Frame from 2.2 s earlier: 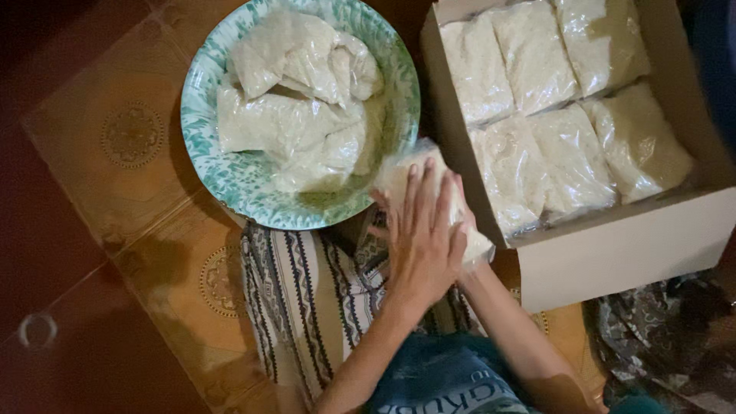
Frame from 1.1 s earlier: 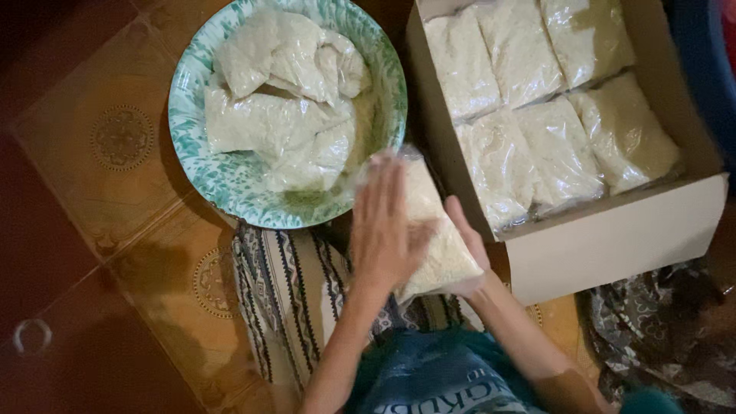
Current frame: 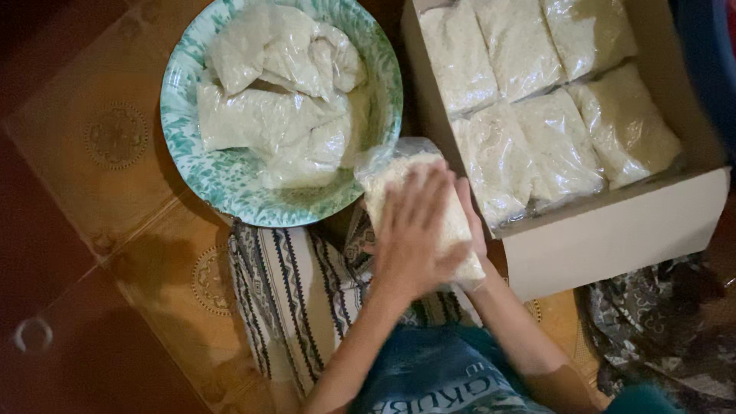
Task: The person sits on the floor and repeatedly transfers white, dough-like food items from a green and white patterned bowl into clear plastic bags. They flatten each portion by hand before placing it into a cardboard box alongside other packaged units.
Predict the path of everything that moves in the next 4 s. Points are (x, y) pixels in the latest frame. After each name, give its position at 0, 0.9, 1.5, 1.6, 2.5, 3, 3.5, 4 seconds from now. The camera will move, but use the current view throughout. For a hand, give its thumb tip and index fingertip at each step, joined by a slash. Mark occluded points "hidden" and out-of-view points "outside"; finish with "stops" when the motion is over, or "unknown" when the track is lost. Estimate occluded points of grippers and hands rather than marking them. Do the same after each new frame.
clear plastic bag of white food: (421, 216) (425, 188) (434, 214) (418, 226) (484, 207) (541, 163) (555, 149) (558, 148)
left hand: (470, 237)/(441, 174) (478, 261)/(455, 198) (500, 256)/(479, 191) (499, 240)/(471, 175) (458, 134)/(456, 138) (514, 91)/(511, 92) (550, 88)/(547, 78) (552, 178)/(553, 92)
right hand: (473, 186)/(430, 173) (477, 166)/(425, 158) (456, 188)/(403, 179) (448, 196)/(396, 190) (582, 194)/(496, 193) (579, 181)/(576, 176) (589, 178)/(610, 164) (539, 202)/(588, 126)

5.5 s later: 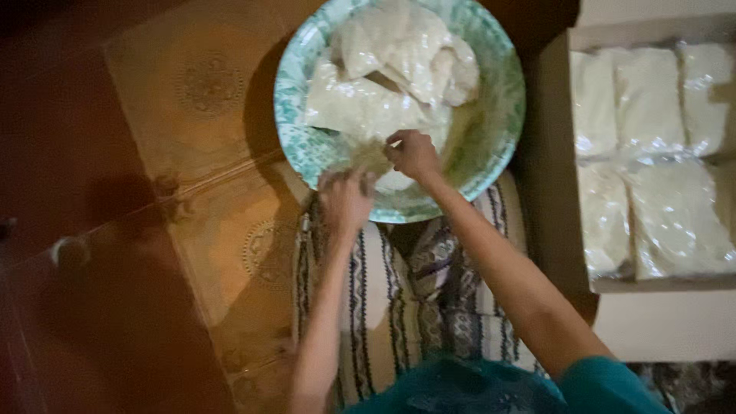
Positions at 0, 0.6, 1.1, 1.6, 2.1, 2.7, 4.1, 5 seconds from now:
clear plastic bag of white food: (362, 110) (369, 120) (455, 169) (497, 237) (483, 240) (479, 246) (498, 252) (474, 250)
left hand: (368, 171)/(365, 152) (376, 181)/(344, 148) (438, 196)/(430, 158) (462, 226)/(455, 200) (570, 291)/(543, 218) (559, 279)/(555, 221) (542, 236)/(532, 179) (463, 237)/(452, 214)
right hand: (386, 147)/(389, 147) (397, 126)/(392, 132) (469, 180)/(465, 190) (553, 201)/(494, 196) (553, 237)/(517, 206) (559, 243)/(514, 209) (559, 230)/(499, 210) (486, 233)/(480, 231)

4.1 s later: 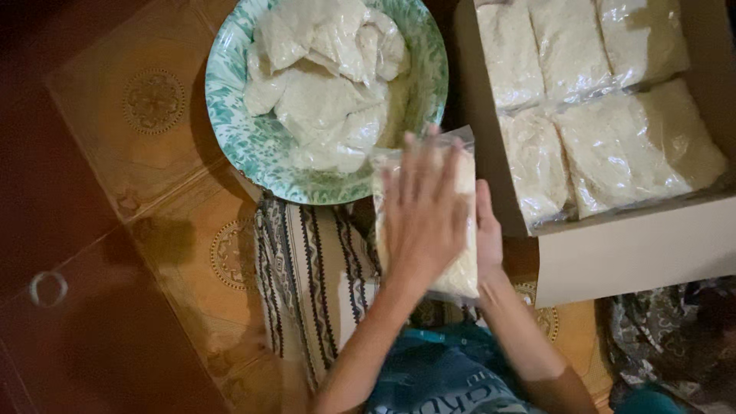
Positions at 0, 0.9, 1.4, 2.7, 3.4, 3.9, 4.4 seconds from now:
clear plastic bag of white food: (428, 216) (414, 219) (434, 208) (407, 216) (404, 219) (409, 222) (415, 221)
left hand: (467, 193)/(445, 139) (404, 208)/(394, 188) (426, 233)/(417, 200) (382, 208)/(384, 206) (399, 229)/(394, 216) (406, 229)/(397, 214) (396, 219)/(392, 206)
right hand: (489, 185)/(433, 176) (423, 201)/(421, 200) (449, 168)/(443, 163) (429, 202)/(413, 205) (418, 225)/(416, 213) (412, 222)/(411, 211) (418, 212)/(416, 203)

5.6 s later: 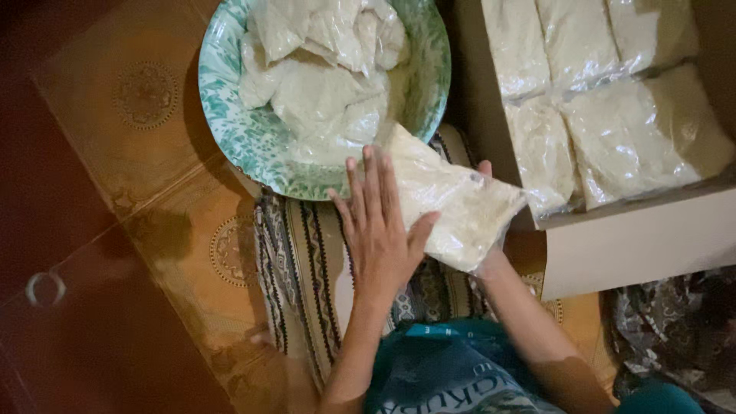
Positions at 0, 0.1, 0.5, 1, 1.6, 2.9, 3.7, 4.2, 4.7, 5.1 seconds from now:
clear plastic bag of white food: (443, 201) (444, 199) (446, 200) (447, 202) (441, 204) (429, 218) (414, 154) (460, 184) (465, 191) (464, 206)
left hand: (441, 216)/(391, 164) (448, 216)/(397, 165) (502, 257)/(490, 202) (475, 222)/(436, 168) (488, 240)/(445, 180) (513, 212)/(481, 146) (443, 182)/(430, 179) (498, 214)/(461, 152) (502, 221)/(453, 152) (527, 235)/(478, 157)
right hand: (495, 163)/(426, 163) (495, 163)/(424, 161) (492, 172)/(414, 158) (493, 165)/(420, 155) (494, 152)/(417, 135) (469, 164)/(414, 132) (474, 152)/(432, 159) (528, 154)/(457, 136) (513, 162)/(460, 142) (484, 181)/(441, 155)

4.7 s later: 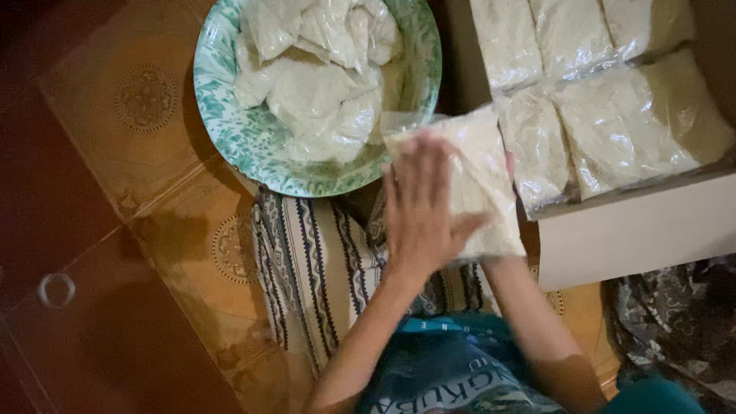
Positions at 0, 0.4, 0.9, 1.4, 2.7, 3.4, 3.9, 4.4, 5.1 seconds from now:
clear plastic bag of white food: (457, 186) (456, 201) (446, 206) (458, 207) (671, 112) (686, 102) (659, 115) stops
clear plastic bag of white food: (316, 98) (316, 98) (316, 98) (316, 98) (316, 98) (316, 98) (316, 98) (316, 98) (310, 116)
left hand: (493, 216)/(441, 147) (518, 230)/(467, 152) (501, 237)/(456, 168) (509, 252)/(493, 192) (645, 43)/(626, 44) (637, 69)/(640, 47) (534, 112)/(525, 106) (311, 178)/(303, 187) (312, 189)/(323, 180)
right hand: (505, 156)/(452, 136) (475, 175)/(432, 149) (478, 177)/(422, 160) (490, 151)/(428, 136) (728, 139)/outside (646, 164)/(678, 148) (578, 142)/(592, 130) (337, 129)/(337, 123) (332, 109)/(328, 111)

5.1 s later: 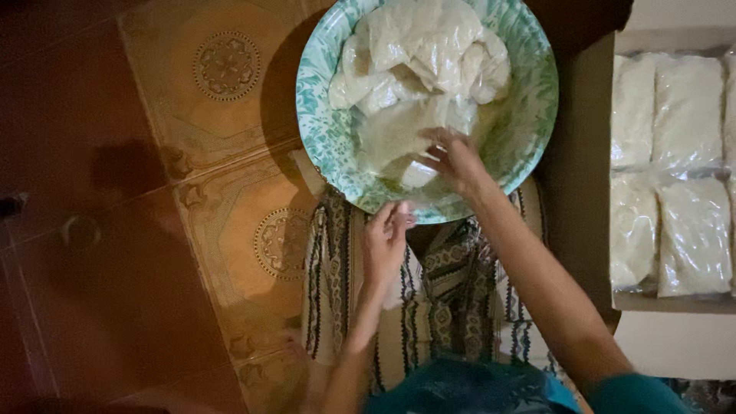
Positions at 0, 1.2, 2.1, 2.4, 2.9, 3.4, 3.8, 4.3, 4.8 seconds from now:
clear plastic bag of white food: (411, 132) (551, 267) (548, 254) (546, 243) (561, 251) (567, 251) (610, 206) (609, 110) (611, 104)
left hand: (406, 209)/(411, 201) (526, 221)/(513, 177) (551, 256)/(536, 196) (599, 303)/(602, 236) (538, 209)/(503, 156) (519, 208)/(516, 208) (592, 141)/(584, 138) (593, 87)/(579, 61) (563, 137)/(559, 115)
right hand: (435, 132)/(426, 131) (608, 241)/(539, 214) (583, 233)/(530, 208) (622, 250)/(545, 202) (616, 232)/(539, 203) (628, 241)/(561, 218) (645, 248)/(640, 199) (619, 125)/(652, 89) (576, 108)/(614, 60)

